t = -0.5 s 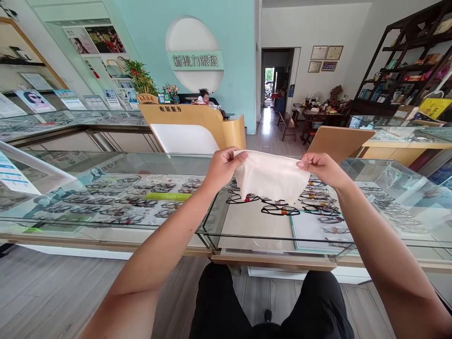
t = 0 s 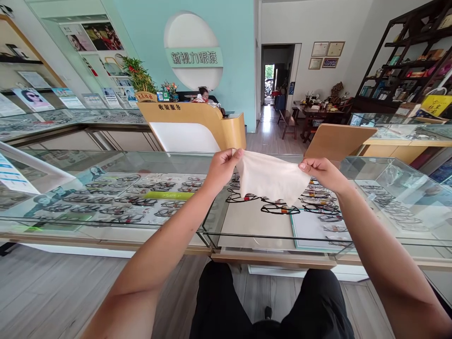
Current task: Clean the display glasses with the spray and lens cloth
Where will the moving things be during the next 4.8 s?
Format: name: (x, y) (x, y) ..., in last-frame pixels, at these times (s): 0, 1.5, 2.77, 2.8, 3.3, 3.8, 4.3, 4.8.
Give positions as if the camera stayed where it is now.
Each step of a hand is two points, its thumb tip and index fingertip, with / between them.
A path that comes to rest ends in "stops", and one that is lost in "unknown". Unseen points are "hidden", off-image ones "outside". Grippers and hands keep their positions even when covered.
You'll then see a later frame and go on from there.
cream lens cloth: (271, 178) (269, 176) (242, 216) (241, 217) (240, 216) (238, 216) (240, 215) (241, 219)
left hand: (244, 149)/(234, 165) (242, 152)/(240, 163) (215, 206)/(212, 200) (216, 208)/(212, 203) (220, 230)/(222, 231) (216, 217)/(220, 219) (225, 239)/(226, 236) (219, 239)/(220, 242)
right hand: (300, 165)/(309, 176) (295, 163)/(303, 174) (259, 204)/(257, 198) (257, 210)/(256, 206) (258, 229)/(260, 231) (261, 209)/(258, 209) (263, 225)/(259, 226) (261, 235)/(263, 239)

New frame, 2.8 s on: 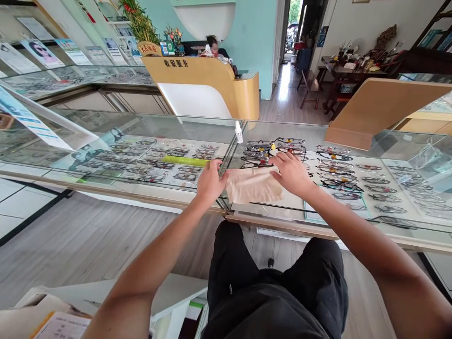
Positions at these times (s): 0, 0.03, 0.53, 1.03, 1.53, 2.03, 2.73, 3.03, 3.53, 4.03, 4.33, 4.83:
cream lens cloth: (254, 186) (252, 186) (252, 184) (250, 185) (252, 184) (253, 188) (250, 187) (253, 184) (262, 192) (268, 198) (268, 202) (268, 203)
left hand: (227, 173)/(224, 168) (228, 175)/(225, 170) (232, 196)/(234, 197) (229, 184)/(232, 186) (237, 204)/(237, 201) (231, 204)/(232, 207) (229, 173)/(222, 180) (228, 173)/(218, 178) (226, 186)/(221, 190) (232, 195)/(225, 199) (232, 200)/(221, 203) (232, 194)/(233, 194)
right hand: (272, 175)/(270, 169) (270, 181)/(269, 177) (269, 199)/(271, 201) (274, 180)/(271, 180) (274, 196)/(270, 196) (272, 204)/(274, 208) (290, 179)/(290, 184) (294, 177)/(292, 182) (304, 178)/(307, 180) (312, 184)/(315, 187) (312, 189)/(318, 190) (310, 190)/(305, 188)

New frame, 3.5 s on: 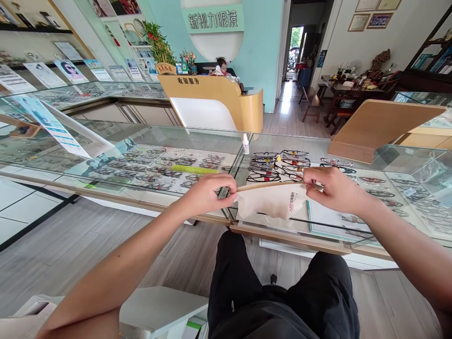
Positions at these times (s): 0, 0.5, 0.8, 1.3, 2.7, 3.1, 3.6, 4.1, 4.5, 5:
cream lens cloth: (271, 201) (277, 207) (277, 211) (277, 211) (281, 206) (271, 204) (268, 201) (265, 196) (266, 206) (263, 205)
left hand: (236, 194)/(232, 198) (242, 203)/(235, 207) (242, 208)/(232, 211) (242, 203)/(243, 203) (246, 188)/(241, 192) (235, 183)/(232, 188) (234, 183)/(229, 186) (264, 175)/(250, 178) (282, 187)/(266, 188) (267, 167)/(255, 176)
right hand: (311, 188)/(315, 190) (319, 194)/(323, 197) (320, 199)/(325, 201) (317, 200)/(313, 198) (318, 197)/(327, 207) (315, 203)/(317, 207) (313, 201)/(314, 205) (297, 204)/(298, 208) (278, 203)/(275, 188) (277, 209)/(284, 210)

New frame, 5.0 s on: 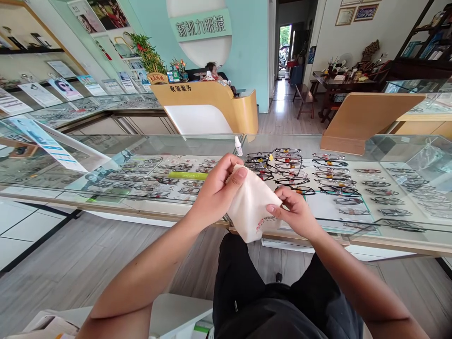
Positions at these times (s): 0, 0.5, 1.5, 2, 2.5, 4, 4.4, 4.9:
cream lens cloth: (251, 204) (241, 201) (224, 184) (220, 184) (220, 186) (263, 191) (255, 208) (213, 238)
left hand: (250, 167)/(242, 176) (244, 166)/(229, 171) (221, 145)/(202, 152) (220, 145)/(196, 149) (215, 147)/(193, 152) (210, 162)/(213, 169) (211, 162)/(214, 171) (210, 140)/(218, 166)
right hand: (267, 207)/(275, 208) (265, 212)/(270, 216) (266, 205)/(268, 213) (265, 205)/(264, 213) (267, 206)/(266, 213) (308, 190)/(308, 186) (277, 235)/(272, 240) (180, 332)/outside

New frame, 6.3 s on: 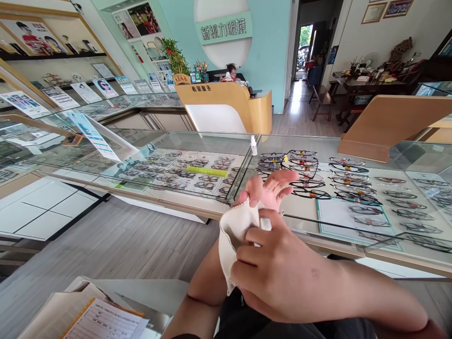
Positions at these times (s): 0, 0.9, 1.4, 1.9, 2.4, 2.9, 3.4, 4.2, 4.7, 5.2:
cream lens cloth: (236, 233) (237, 246) (247, 254) (246, 240) (277, 205) (294, 208) (266, 246) (254, 230) (262, 241) (272, 249)
left hand: (248, 189)/(260, 205) (235, 197)/(255, 213) (225, 214)/(248, 225) (210, 203)/(238, 216) (226, 173)/(228, 180) (231, 192)/(233, 192) (240, 172)/(246, 182) (245, 193)/(263, 198) unknown
right hand: (238, 280)/(246, 278) (243, 307)/(247, 307) (270, 302)/(280, 310) (265, 275)/(268, 279) (324, 212)/(324, 218) (364, 197)/(355, 200) outside/(252, 335) (260, 214)/(262, 216) (255, 219)/(266, 220) (266, 227)/(269, 224)

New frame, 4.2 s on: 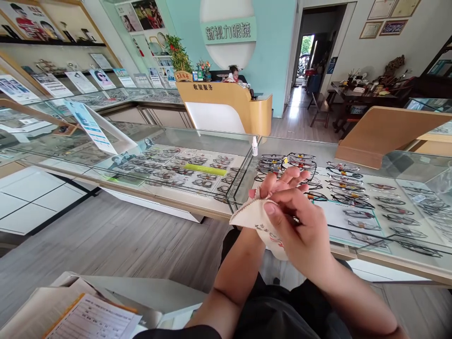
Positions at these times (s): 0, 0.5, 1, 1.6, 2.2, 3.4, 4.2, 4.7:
cream lens cloth: (259, 223) (268, 231) (276, 241) (286, 188) (281, 186) (255, 164) (259, 164) (256, 170)
right hand: (267, 208)/(268, 209) (263, 211)/(272, 213) (273, 219)/(274, 217) (298, 208)/(313, 186) (305, 183)/(305, 194) (269, 196)/(268, 196) (279, 182)/(277, 182) (279, 188)/(274, 191)

